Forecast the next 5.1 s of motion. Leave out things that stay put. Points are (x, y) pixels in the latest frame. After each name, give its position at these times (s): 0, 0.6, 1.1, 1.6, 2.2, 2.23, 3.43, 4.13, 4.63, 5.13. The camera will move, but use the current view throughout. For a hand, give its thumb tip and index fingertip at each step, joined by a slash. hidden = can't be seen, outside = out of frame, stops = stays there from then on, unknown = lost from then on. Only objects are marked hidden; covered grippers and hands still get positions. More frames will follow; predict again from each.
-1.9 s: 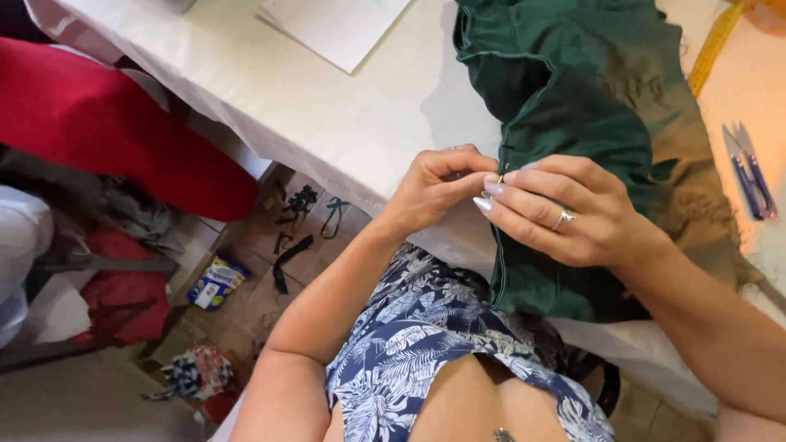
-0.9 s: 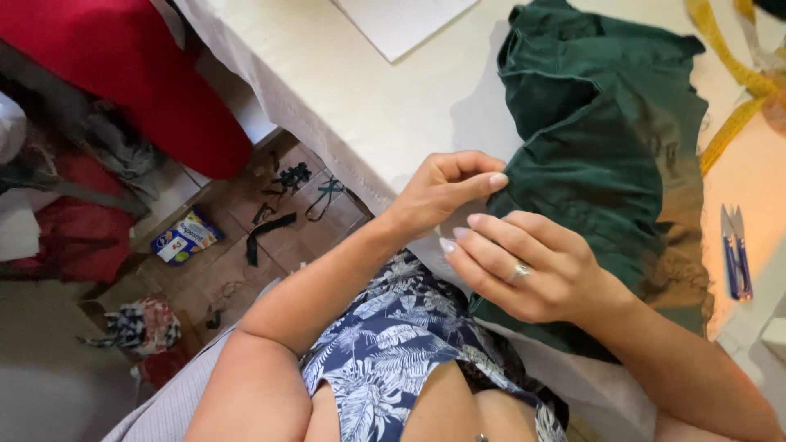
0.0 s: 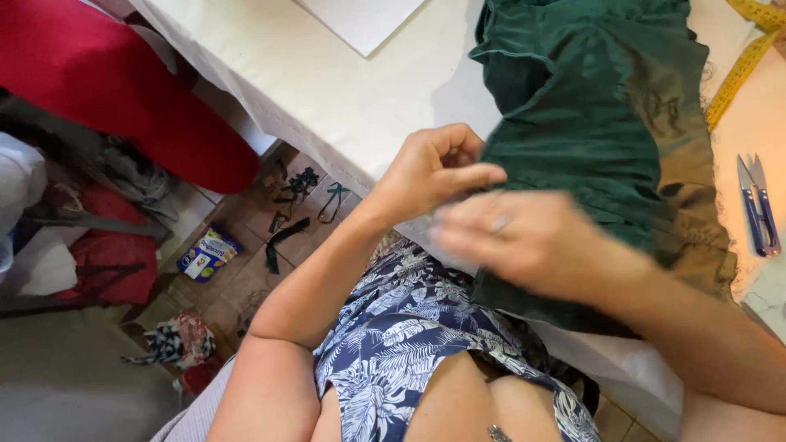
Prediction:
dark green satin garment: (596, 153) (589, 179) (603, 178) (620, 181) (614, 179) (614, 179) (595, 181) (609, 179) (604, 176) (583, 184)
blue thread snips: (758, 209) (758, 209) (758, 209) (758, 209) (758, 209) (758, 209) hidden hidden (565, 174) (520, 101)
left hand: (495, 174)/(479, 168) (491, 149)/(464, 168) (511, 179)/(510, 191) (544, 223)/(545, 225) (540, 210)/(525, 215) (549, 208)/(527, 208) (455, 132)/(476, 158) (472, 178)/(477, 184) (473, 189)/(478, 189) (448, 186)/(450, 194)
right hand: (458, 240)/(442, 230) (537, 129)/(541, 108) (626, 140)/(617, 133) (652, 144)/(653, 138) (644, 139)/(643, 134) (644, 138)/(643, 134) unknown

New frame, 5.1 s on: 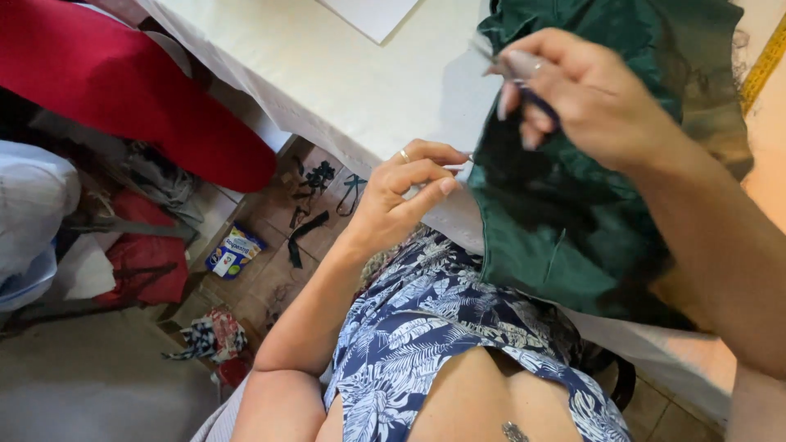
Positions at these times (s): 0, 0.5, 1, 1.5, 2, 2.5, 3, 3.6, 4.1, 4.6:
dark green satin garment: (602, 172) (609, 147) (607, 147) (610, 148) (607, 149) (605, 149) (608, 157) (593, 138) (598, 133) (598, 133)
blue thread snips: (522, 86) (552, 194) (514, 191) (511, 190) (511, 188) (519, 185) hidden hidden outside outside
left hand: (452, 183)/(456, 190) (465, 196)/(457, 206) (456, 200)/(466, 216) (455, 202)/(467, 216) (456, 204)/(466, 218) (454, 203)/(466, 217) (443, 210)/(446, 223) (448, 190)/(445, 194) (432, 183)/(440, 192) (590, 325)/(624, 311)
right hand: (513, 68)/(497, 75) (543, 213)/(550, 187) (502, 202)/(534, 185) (499, 204)/(527, 185) (497, 197)/(531, 186) (516, 193)/(546, 188) (623, 141)/(641, 116) (484, 171)/(492, 91) (531, 244)/(524, 188) (580, 326)/(557, 318)

